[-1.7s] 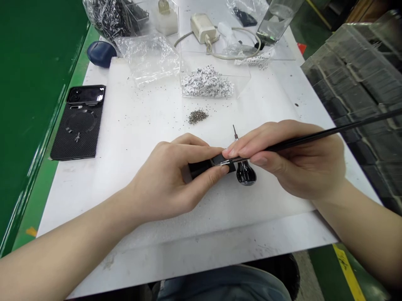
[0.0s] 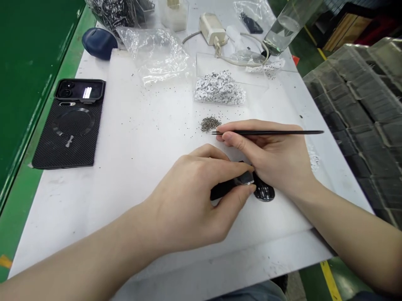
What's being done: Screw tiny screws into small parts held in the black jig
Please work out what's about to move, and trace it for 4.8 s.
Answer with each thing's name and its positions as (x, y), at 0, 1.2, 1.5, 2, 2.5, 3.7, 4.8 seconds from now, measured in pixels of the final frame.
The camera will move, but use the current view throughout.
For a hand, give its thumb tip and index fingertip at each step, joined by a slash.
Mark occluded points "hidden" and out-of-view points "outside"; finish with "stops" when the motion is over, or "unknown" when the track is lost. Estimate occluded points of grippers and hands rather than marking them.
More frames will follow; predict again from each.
black tweezers: (268, 132) (348, 142) (340, 142) (336, 140) (341, 142) (269, 137) (268, 139)
black rectangular jig: (229, 185) (228, 176) (229, 176) (228, 176) (227, 176) (239, 192) (238, 194)
small dark curved part: (244, 179) (236, 168) (236, 168) (236, 168) (235, 168) (251, 190) (251, 190)
left hand: (247, 186)/(250, 193) (246, 179)/(250, 173) (244, 179)/(253, 178) (244, 180)/(251, 177) (245, 180)/(251, 175) (256, 200)/(257, 209) (257, 199)/(260, 216)
right hand: (224, 135)/(218, 130) (272, 167)/(279, 163) (273, 166)/(276, 160) (273, 165)/(273, 160) (279, 166)/(281, 163) (227, 138)/(219, 130) (228, 140)/(219, 134)

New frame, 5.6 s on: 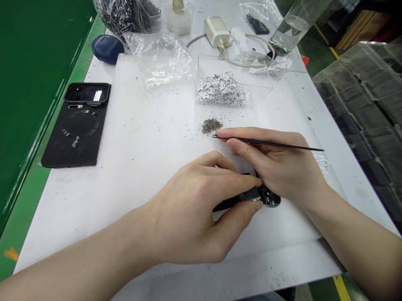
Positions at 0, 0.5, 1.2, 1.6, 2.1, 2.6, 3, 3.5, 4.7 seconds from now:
black tweezers: (268, 143) hidden hidden hidden hidden hidden (277, 119) (275, 122) hidden
black rectangular jig: (236, 197) (224, 176) (225, 176) (225, 176) (226, 176) (230, 177) (228, 181) (227, 183) (226, 178)
small dark curved part: (251, 195) (234, 170) (234, 169) (234, 170) (234, 170) (236, 172) (239, 176) (240, 176) (233, 171)
left hand: (255, 203)/(259, 218) (241, 178)/(250, 166) (241, 179)/(252, 173) (241, 179)/(250, 173) (242, 179)/(250, 178) (241, 180)/(254, 169) (245, 183)/(260, 179) (246, 183)/(251, 189) (239, 182)/(246, 172)
right hand: (230, 143)/(220, 136) (309, 137)/(295, 136) (281, 172)/(279, 167) (283, 170)/(279, 166) (283, 176)/(278, 171) (253, 118)/(249, 113) (226, 132)/(219, 130) (226, 132)/(218, 131) (282, 173)/(284, 168)

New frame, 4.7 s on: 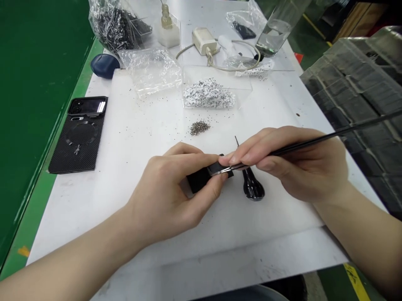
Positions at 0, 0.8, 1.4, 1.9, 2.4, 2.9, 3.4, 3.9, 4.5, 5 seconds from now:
black tweezers: (307, 143) (307, 143) (312, 141) (274, 156) (258, 163) stops
screwdriver with black bulb handle: (250, 180) (250, 180) (250, 180) (250, 180) (249, 175) (265, 171) (267, 161) (322, 111) (269, 148) (268, 151)
small dark curved part: (215, 169) (215, 169) (216, 169) (211, 164) (212, 164) (214, 164) (215, 165) (217, 165) (200, 164) (195, 162)
left hand: (220, 178)/(227, 170) (223, 179)/(231, 173) (222, 177)/(229, 171) (224, 177)/(231, 165) (227, 181)/(233, 166) (223, 184)/(239, 180) (226, 183)/(239, 178) (229, 184)/(235, 164) (224, 171)/(240, 178) (222, 48)/(209, 36)
right hand: (251, 168)/(246, 162) (253, 171)/(247, 166) (256, 164)/(248, 160) (270, 142)/(248, 149) (243, 169)/(225, 161) (259, 160)/(274, 161) (267, 149)/(282, 141) (309, 101)/(309, 96) (270, 126)/(263, 130) (291, 133)/(281, 131)

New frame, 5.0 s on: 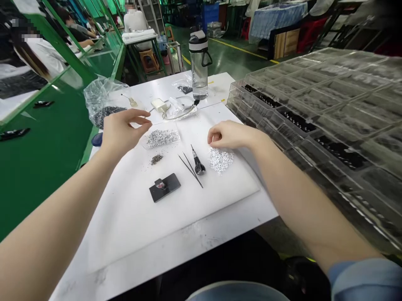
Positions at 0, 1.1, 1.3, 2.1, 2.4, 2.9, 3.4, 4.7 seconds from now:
small dark curved part: (160, 184) (162, 184) (163, 185) (170, 187) (172, 185) (174, 185) (173, 184) (175, 191)
left hand: (152, 123)/(146, 118) (166, 188)/(169, 174) (165, 190)/(168, 182) (167, 192)/(171, 183) (168, 191)/(172, 183) (168, 192)/(172, 185) (168, 193)/(172, 185) (166, 197)/(176, 190)
right hand: (215, 147)/(210, 147) (210, 146)/(206, 147) (208, 146)/(206, 146) (202, 150)/(199, 150) (176, 187)/(167, 186) (165, 192)/(157, 193) (164, 184)/(158, 190) (182, 163)/(175, 165)

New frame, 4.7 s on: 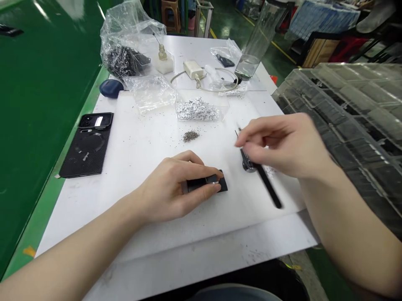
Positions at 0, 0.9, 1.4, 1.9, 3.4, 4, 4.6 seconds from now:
black tweezers: (261, 171) (226, 127) (234, 124) (227, 127) stops
left hand: (216, 187)/(227, 181) (215, 189)/(224, 193) (216, 188)/(221, 189) (218, 190)/(216, 197) (217, 189)/(208, 198) (216, 189)/(206, 201) (215, 187)/(204, 199)
right hand: (243, 148)/(238, 148) (188, 134)/(189, 130) (196, 132)/(193, 130) (194, 138)/(193, 138) stops

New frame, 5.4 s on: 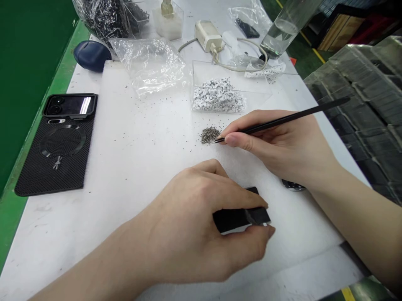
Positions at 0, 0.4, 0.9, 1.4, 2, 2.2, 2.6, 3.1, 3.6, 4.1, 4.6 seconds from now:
black rectangular jig: (239, 216) (240, 216) (240, 215) (240, 215) (241, 209) (246, 207) (250, 209) (248, 208) (244, 208) stops
small dark curved part: (258, 216) (259, 216) (258, 216) (258, 216) (254, 204) (255, 202) (257, 202) (257, 203) stops
tiny white plastic piece: (266, 224) (265, 224) (266, 224) (266, 223) (260, 209) (261, 207) (264, 208) stops
left hand: (266, 226)/(257, 247) (268, 229)/(256, 245) (268, 230)/(251, 243) (270, 232)/(259, 243) (262, 217)/(271, 199) (263, 216)/(273, 201) (266, 215)/(280, 216) (266, 217)/(278, 224) (264, 215)/(273, 221) (263, 216)/(275, 218) (264, 216)/(274, 216)

